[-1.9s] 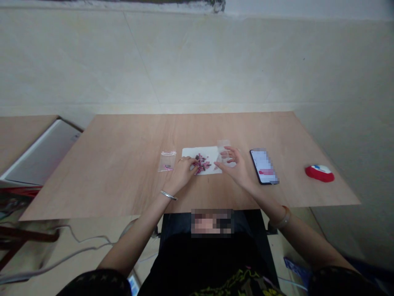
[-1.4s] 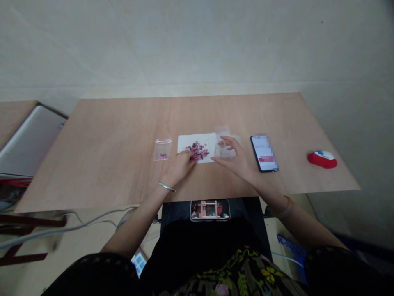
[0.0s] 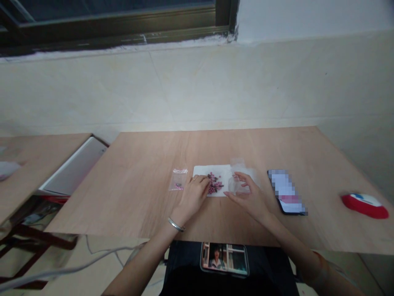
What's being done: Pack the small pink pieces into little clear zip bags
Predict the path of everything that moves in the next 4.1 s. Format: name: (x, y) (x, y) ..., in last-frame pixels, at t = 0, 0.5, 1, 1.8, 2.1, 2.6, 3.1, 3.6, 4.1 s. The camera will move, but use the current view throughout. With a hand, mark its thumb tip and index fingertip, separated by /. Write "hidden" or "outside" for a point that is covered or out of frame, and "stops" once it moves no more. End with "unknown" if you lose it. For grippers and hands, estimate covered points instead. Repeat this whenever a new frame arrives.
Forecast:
small clear zip bag: (237, 186) (241, 177) (237, 179) (228, 186) (229, 186) (234, 182) (235, 180) (233, 185) (228, 189)
left hand: (210, 185)/(213, 183) (209, 194)/(208, 192) (210, 192)/(208, 195) (219, 183)/(219, 182) (220, 182)/(223, 178) (211, 188)/(210, 187) (211, 193)/(211, 194) (209, 192)/(210, 193) (216, 189)/(216, 187)
right hand: (227, 192)/(235, 174) (229, 182)/(240, 163) (226, 184)/(234, 166) (221, 192)/(226, 173) (222, 192)/(226, 172) (223, 188)/(231, 169) (223, 186)/(231, 166) (222, 190)/(233, 172) (222, 192)/(232, 175)

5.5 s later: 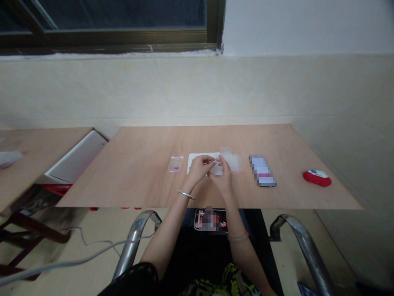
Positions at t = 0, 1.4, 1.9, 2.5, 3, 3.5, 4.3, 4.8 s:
small clear zip bag: (217, 168) (225, 165) (217, 167) (215, 166) (216, 169) (211, 169) (210, 167) (211, 159)
left hand: (215, 162)/(216, 161) (196, 167)/(194, 167) (205, 158)/(204, 159) (202, 158)/(201, 155) (190, 172)/(191, 169) (191, 167)/(191, 167) (211, 161)/(210, 157) (204, 150)/(206, 154)
right hand: (209, 170)/(219, 156) (216, 166)/(231, 155) (211, 168)/(223, 156) (209, 169)/(220, 157) (212, 169)/(220, 159) (218, 169)/(218, 161) (218, 163)/(219, 156) (218, 152)/(217, 152)

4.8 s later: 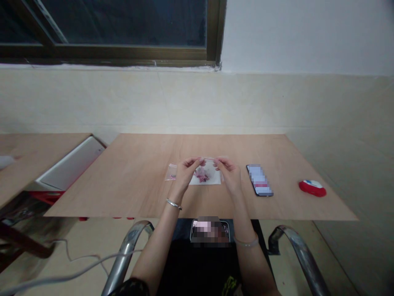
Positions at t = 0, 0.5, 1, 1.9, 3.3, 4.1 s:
small clear zip bag: (210, 168) (209, 167) (210, 166) (210, 166) (173, 172) (175, 173)
left hand: (203, 160)/(205, 163) (204, 159)/(203, 160) (204, 158)/(203, 160) (208, 158)/(208, 159) (168, 165)/(168, 167) (194, 225)/(193, 233)
right hand: (216, 161)/(216, 161) (217, 160)/(217, 162) (219, 158)/(216, 160) (211, 158)/(209, 159) (174, 163)/(174, 165) (228, 237)/(223, 230)

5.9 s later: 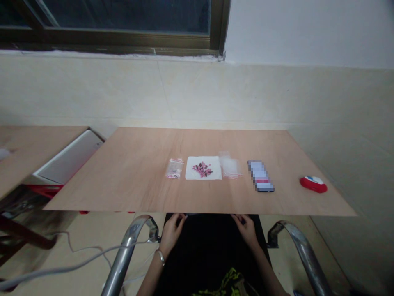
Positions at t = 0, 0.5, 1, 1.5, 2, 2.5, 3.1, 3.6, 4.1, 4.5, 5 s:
smartphone in a white case: hidden hidden hidden (219, 218) (208, 250) (207, 237) (207, 234) stops
left hand: (185, 217)/(185, 218) (181, 217)/(181, 216) (223, 245)/(225, 229) (207, 230)/(220, 225) (199, 219)/(203, 226) (203, 219)/(206, 217) (183, 220)/(188, 220) (188, 219)/(189, 218) (189, 217)/(189, 221) (194, 216)/(194, 218) (190, 213)/(191, 213)
right hand: (233, 216)/(237, 224) (223, 214)/(224, 203) (222, 213)/(221, 205) (227, 228)/(228, 212) (224, 264)/(218, 228) (220, 255)/(219, 222) (234, 235)/(229, 223) (238, 220)/(235, 223) (226, 234)/(226, 231) (216, 254)/(212, 222) (217, 242)/(218, 222)

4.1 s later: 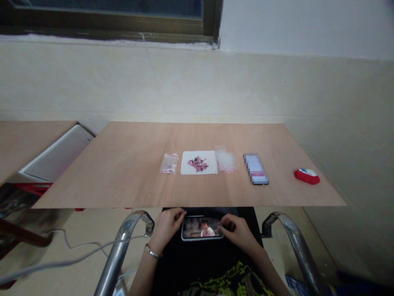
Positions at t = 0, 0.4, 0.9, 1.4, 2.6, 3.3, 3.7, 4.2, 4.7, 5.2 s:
smartphone in a white case: (202, 228) (202, 227) (201, 226) (205, 220) stops
left hand: (184, 212)/(185, 216) (189, 211)/(189, 213) (184, 208)/(185, 209) (189, 213)/(189, 216) (179, 218)/(186, 210) (182, 215)/(187, 209) (180, 221)/(184, 216) (181, 213)/(183, 210) (181, 216)/(180, 221) (203, 179)/(200, 170)
right hand: (221, 227)/(221, 224) (211, 246)/(208, 216) (212, 235)/(213, 216) (214, 228)/(215, 211) (228, 217)/(226, 211) (227, 207)/(231, 214) (231, 212)/(230, 210) (226, 206)/(229, 211) unknown

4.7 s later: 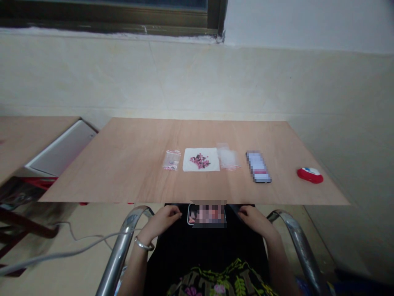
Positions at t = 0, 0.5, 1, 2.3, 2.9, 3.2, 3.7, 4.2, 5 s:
small clear zip bag: hidden (228, 159) (231, 159) (215, 160) (215, 160) (213, 158) (214, 160) (212, 161) (223, 159)
left hand: (183, 212)/(182, 217) (205, 175)/(202, 167) (210, 171)/(212, 164) (214, 157)/(218, 152) (216, 156)/(218, 156) (209, 154)/(211, 153) (209, 159)/(214, 154) (207, 161)/(212, 162) (200, 168)/(200, 168)

